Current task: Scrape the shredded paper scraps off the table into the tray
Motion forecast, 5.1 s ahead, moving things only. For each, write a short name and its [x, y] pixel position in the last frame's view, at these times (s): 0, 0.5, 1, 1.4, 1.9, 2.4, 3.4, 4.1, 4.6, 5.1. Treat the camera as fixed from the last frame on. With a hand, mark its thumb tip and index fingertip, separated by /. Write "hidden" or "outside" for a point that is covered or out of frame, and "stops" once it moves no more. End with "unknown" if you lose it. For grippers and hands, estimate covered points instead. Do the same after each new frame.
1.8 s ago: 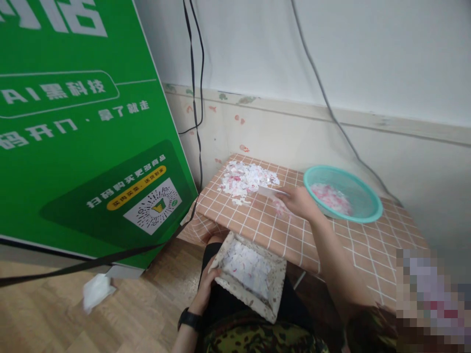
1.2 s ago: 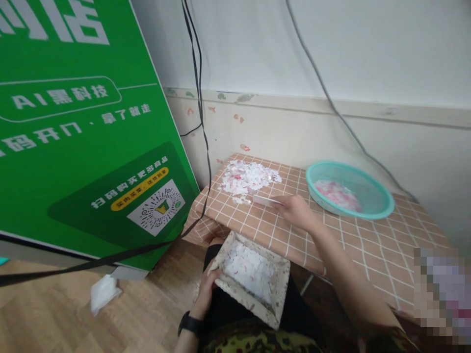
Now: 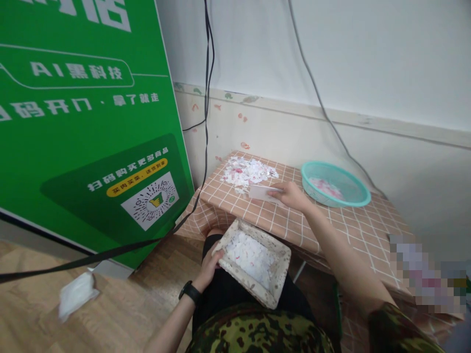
rectangular woven tray: [252, 261] [253, 261] [253, 261] [253, 261] [253, 261] [253, 261] [251, 260] [243, 253] [237, 247] [240, 249]
white scraper card: [263, 193] [262, 189] [261, 189] [261, 190] [264, 187] [264, 191] [265, 192] [253, 198] [243, 202] [282, 203]
right hand: [269, 191]/[266, 193] [268, 187]/[265, 186] [266, 186]/[263, 186] [266, 187]/[266, 190] [269, 185]/[269, 187] [269, 188]/[269, 191] [271, 192]/[270, 194] [261, 199]/[257, 201] [248, 199]/[246, 205] [285, 199]/[285, 202]

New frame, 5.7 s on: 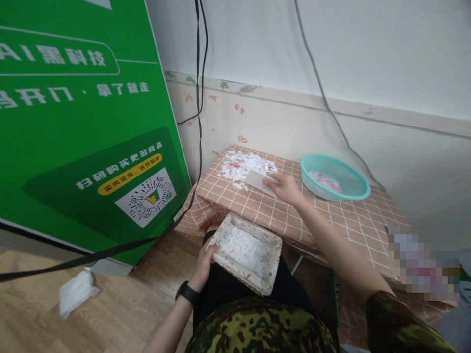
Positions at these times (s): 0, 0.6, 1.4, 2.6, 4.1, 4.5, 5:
white scraper card: [261, 182] [256, 178] [248, 177] [249, 178] [252, 178] [255, 179] [241, 177]
right hand: [266, 181]/[265, 185] [261, 175]/[261, 177] [255, 175]/[257, 178] [253, 176]/[258, 180] [256, 176]/[259, 179] [259, 176]/[261, 178] [246, 175]/[247, 178]

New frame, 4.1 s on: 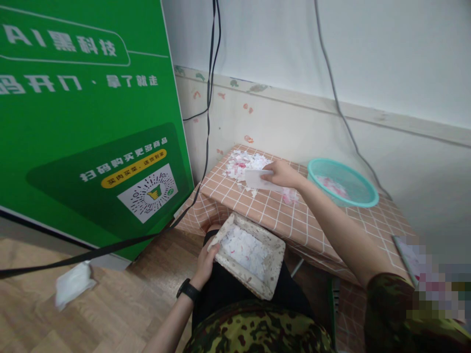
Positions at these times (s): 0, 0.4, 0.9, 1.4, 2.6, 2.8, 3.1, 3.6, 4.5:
white scraper card: [259, 179] [261, 181] [248, 177] [263, 175] [258, 180] [256, 180] [262, 178] [264, 182] [266, 181]
right hand: [263, 177]/[266, 180] [266, 177]/[268, 180] [253, 176]/[253, 179] [270, 174]/[268, 176] [263, 178]/[267, 182] [262, 177]/[267, 182] [266, 176]/[269, 180] [268, 178]/[271, 182] [270, 177]/[273, 180]

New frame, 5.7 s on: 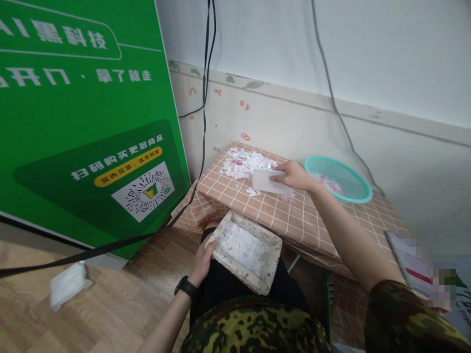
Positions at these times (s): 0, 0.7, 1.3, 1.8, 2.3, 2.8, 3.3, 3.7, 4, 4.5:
white scraper card: [268, 180] [262, 183] [266, 182] [270, 185] [273, 184] [273, 190] [271, 188] [269, 189] [271, 189] [267, 192]
right hand: [272, 178]/[279, 182] [266, 179]/[273, 183] [270, 179]/[275, 184] [273, 181]/[278, 185] [278, 182]/[278, 184] [279, 190]/[281, 195] [277, 186]/[277, 190] [275, 188]/[275, 192] [277, 189]/[276, 192] [274, 193]/[272, 195]

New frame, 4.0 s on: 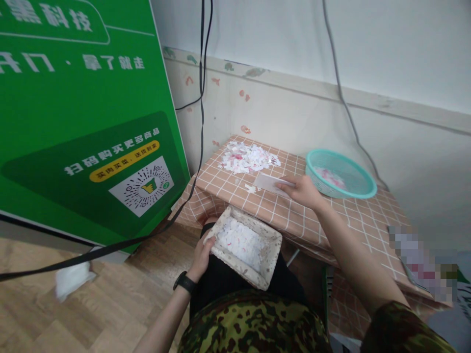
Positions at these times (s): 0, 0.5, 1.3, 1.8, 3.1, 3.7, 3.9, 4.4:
rectangular woven tray: [244, 245] [245, 245] [244, 245] [245, 245] [244, 245] [237, 240] stops
white scraper card: [271, 183] [267, 187] [272, 184] [274, 185] [267, 198] [264, 203] [258, 216] [271, 195]
small clump of paper scraps: [252, 188] [251, 189] [254, 191] [255, 192] [253, 198] [251, 201] [243, 210] hidden
left hand: [214, 236]/[218, 232] [214, 236]/[218, 230] [214, 236]/[218, 232] [214, 236]/[218, 230] [215, 237]/[218, 232] [209, 234]/[212, 228] [209, 232]/[213, 226] [210, 230]/[213, 223]
right hand: [277, 183]/[276, 187] [274, 188]/[272, 190] [277, 183]/[275, 186] [282, 185]/[280, 187] [276, 204]/[269, 200] [273, 209]/[264, 204] [272, 220]/[260, 215] [279, 201]/[272, 196]

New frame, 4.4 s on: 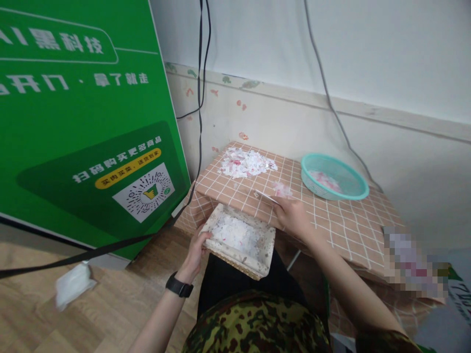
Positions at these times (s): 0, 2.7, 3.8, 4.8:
rectangular woven tray: [238, 239] [246, 250] stops
white scraper card: [268, 198] [257, 179] [264, 176] [288, 183]
left hand: [210, 233]/[213, 227] [217, 244]/[219, 238] [218, 241]/[218, 236] [217, 242]/[216, 236]
right hand: [276, 204]/[269, 199] [263, 189]/[259, 180] [268, 178]/[264, 181] [293, 181]/[289, 186]

